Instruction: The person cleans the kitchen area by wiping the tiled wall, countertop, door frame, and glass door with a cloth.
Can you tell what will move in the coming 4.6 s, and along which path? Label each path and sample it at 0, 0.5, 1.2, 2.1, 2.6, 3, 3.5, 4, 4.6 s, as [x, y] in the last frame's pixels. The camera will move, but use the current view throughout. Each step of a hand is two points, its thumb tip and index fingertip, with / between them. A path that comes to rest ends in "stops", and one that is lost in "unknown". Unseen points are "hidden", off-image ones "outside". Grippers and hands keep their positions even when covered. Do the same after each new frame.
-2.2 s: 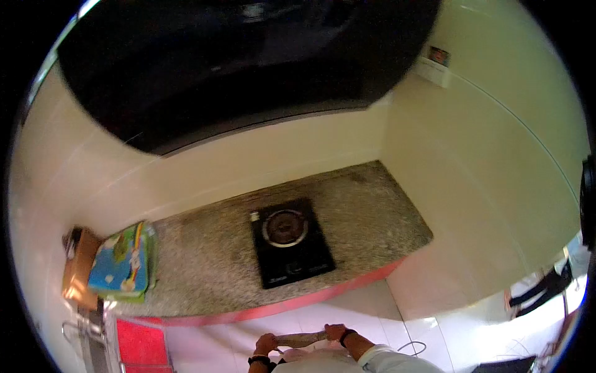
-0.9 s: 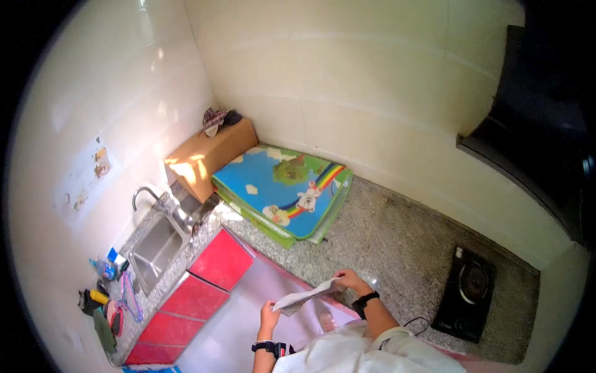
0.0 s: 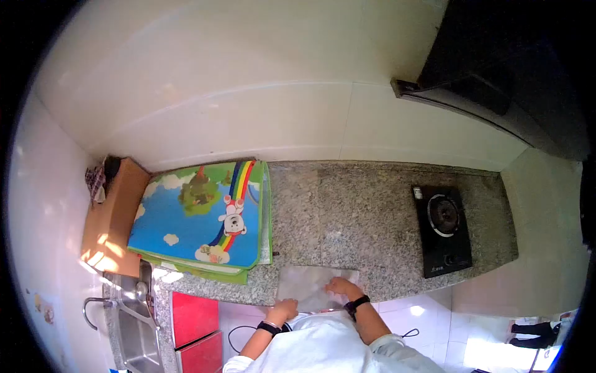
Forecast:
grey cleaning cloth: [315, 284] [315, 282] [316, 224] [314, 185] [312, 184] [311, 197] [293, 278] [249, 293] [219, 297]
left hand: [294, 310]/[293, 303] [306, 279]/[306, 292] [311, 215]/[312, 229] [308, 177]/[309, 185] [307, 172]/[309, 181] [308, 192]/[315, 201] [287, 277]/[296, 288] [239, 288]/[244, 298] [214, 304]/[218, 310]
right hand: [324, 288]/[331, 286] [320, 276]/[324, 279] [314, 212]/[315, 215] [309, 173]/[310, 180] [309, 171]/[311, 178] [304, 187]/[308, 193] [289, 274]/[296, 280] [251, 294]/[257, 304] [219, 300]/[226, 308]

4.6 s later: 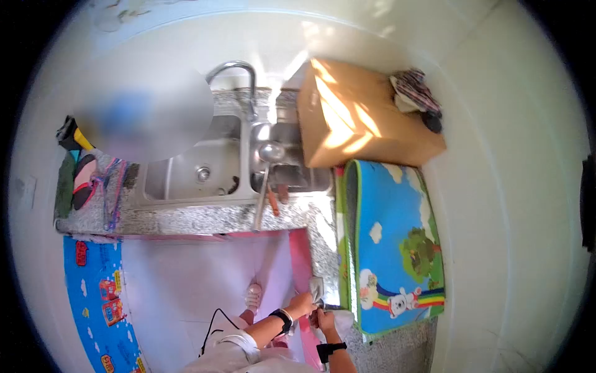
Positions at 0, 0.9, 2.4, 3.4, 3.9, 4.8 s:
grey cleaning cloth: [326, 308] [197, 228] [212, 250] [77, 176] [126, 166] [108, 172]
white wire clothes hanger: hidden hidden [117, 186] [82, 166] [87, 181] [81, 177]
left hand: [315, 302]/[307, 307] [182, 215]/[191, 221] [116, 213]/[115, 211] [70, 191]/[70, 191] [63, 191]/[63, 192] [63, 191]/[63, 189]
right hand: [318, 304]/[313, 315] [198, 216]/[203, 226] [215, 250]/[216, 259] [74, 197]/[73, 189] [118, 176]/[117, 170] [103, 159]/[109, 159]

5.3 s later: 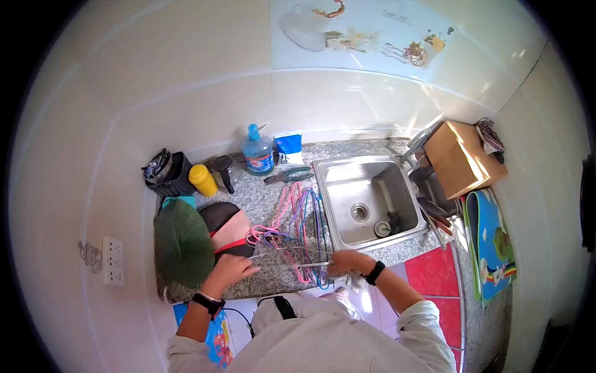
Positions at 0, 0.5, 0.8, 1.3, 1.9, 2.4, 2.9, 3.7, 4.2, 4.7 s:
grey cleaning cloth: [352, 278] [356, 260] [359, 246] [341, 244] [324, 258] [308, 277] [354, 271] [319, 262] [341, 247] [361, 248]
white wire clothes hanger: [293, 261] [296, 269] [293, 257] [257, 257] [245, 259] [282, 241] [323, 259] [279, 221] [274, 205] [292, 225]
left hand: [256, 267]/[246, 264] [263, 295]/[259, 294] [265, 288]/[261, 286] [300, 258]/[292, 257] [292, 260]/[281, 260] [280, 237]/[280, 247] [315, 263]/[310, 269] [269, 230]/[277, 248] [274, 216]/[282, 229] [285, 230]/[297, 236]
right hand: [328, 270]/[336, 264] [334, 265]/[329, 245] [335, 252]/[331, 229] [309, 248]/[309, 241] [334, 252]/[329, 245] [319, 259]/[314, 248] [388, 224]/[361, 233] [327, 249]/[330, 239] [354, 223]/[348, 222] [410, 200]/[403, 196]

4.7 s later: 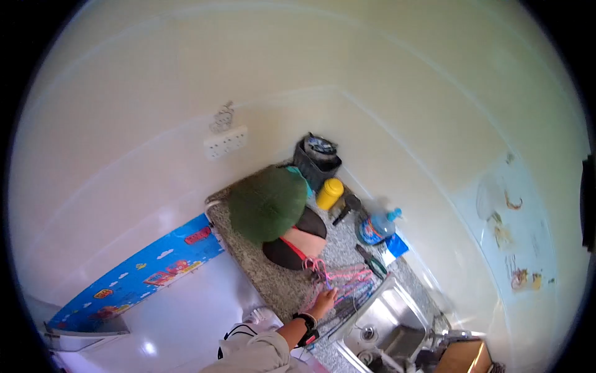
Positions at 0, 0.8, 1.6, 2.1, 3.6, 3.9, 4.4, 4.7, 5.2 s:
grey cleaning cloth: [353, 352] [355, 369] [224, 372] [135, 371] hidden hidden hidden hidden hidden
left hand: [336, 286]/[335, 298] [313, 289]/[308, 284] outside/[209, 366] outside unknown
right hand: [412, 361]/[411, 354] [374, 364]/[365, 359] [236, 369]/[227, 358] [139, 371]/[131, 357] unknown

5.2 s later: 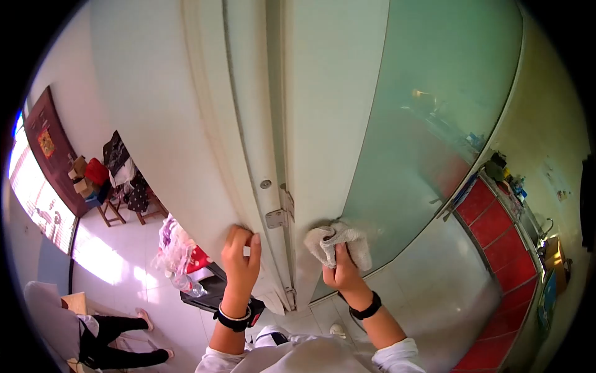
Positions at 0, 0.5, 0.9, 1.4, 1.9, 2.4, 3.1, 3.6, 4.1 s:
grey cleaning cloth: [337, 244] [278, 227] [288, 262] [286, 252] [287, 268] [289, 270] [303, 254] [296, 251] [301, 264]
left hand: [255, 233]/[249, 236] [257, 245]/[251, 240] [265, 252]/[259, 248] [267, 270]/[266, 270] [279, 283]/[277, 271] [279, 283]/[276, 264] [286, 281]/[280, 243] [278, 270]/[273, 253] [284, 277]/[281, 257]
right hand: [326, 257]/[330, 236] [268, 240]/[273, 210] [283, 275]/[283, 250] [271, 261]/[278, 238] [278, 285]/[288, 257] [277, 278]/[289, 252] [288, 280]/[295, 250] [277, 271]/[280, 243] [279, 276]/[286, 252]

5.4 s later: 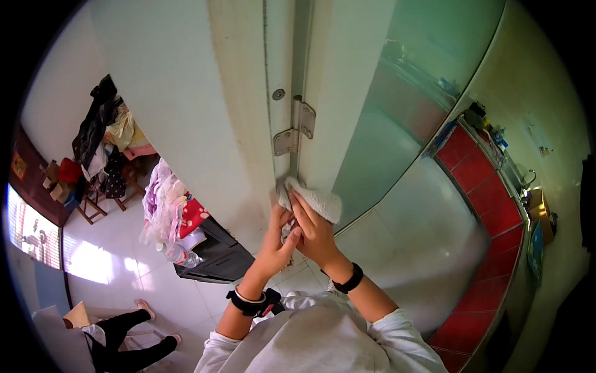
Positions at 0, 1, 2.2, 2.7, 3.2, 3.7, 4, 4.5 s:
grey cleaning cloth: [309, 200] [276, 170] [268, 91] [277, 155] [294, 210] [346, 173] [341, 176] [351, 188]
left hand: [298, 228]/[286, 201] [245, 216]/[232, 183] [226, 96]/[216, 58] [249, 166]/[234, 130] [267, 216]/[259, 198] [284, 209]/[280, 184] [284, 203]/[279, 180] [299, 207]/[300, 195]
right hand: [294, 219]/[294, 191] [262, 194]/[249, 161] [233, 133]/[223, 72] [255, 187]/[242, 144] [294, 222]/[279, 218] [344, 171]/[348, 156] [326, 175]/[343, 157] [342, 180]/[353, 170]

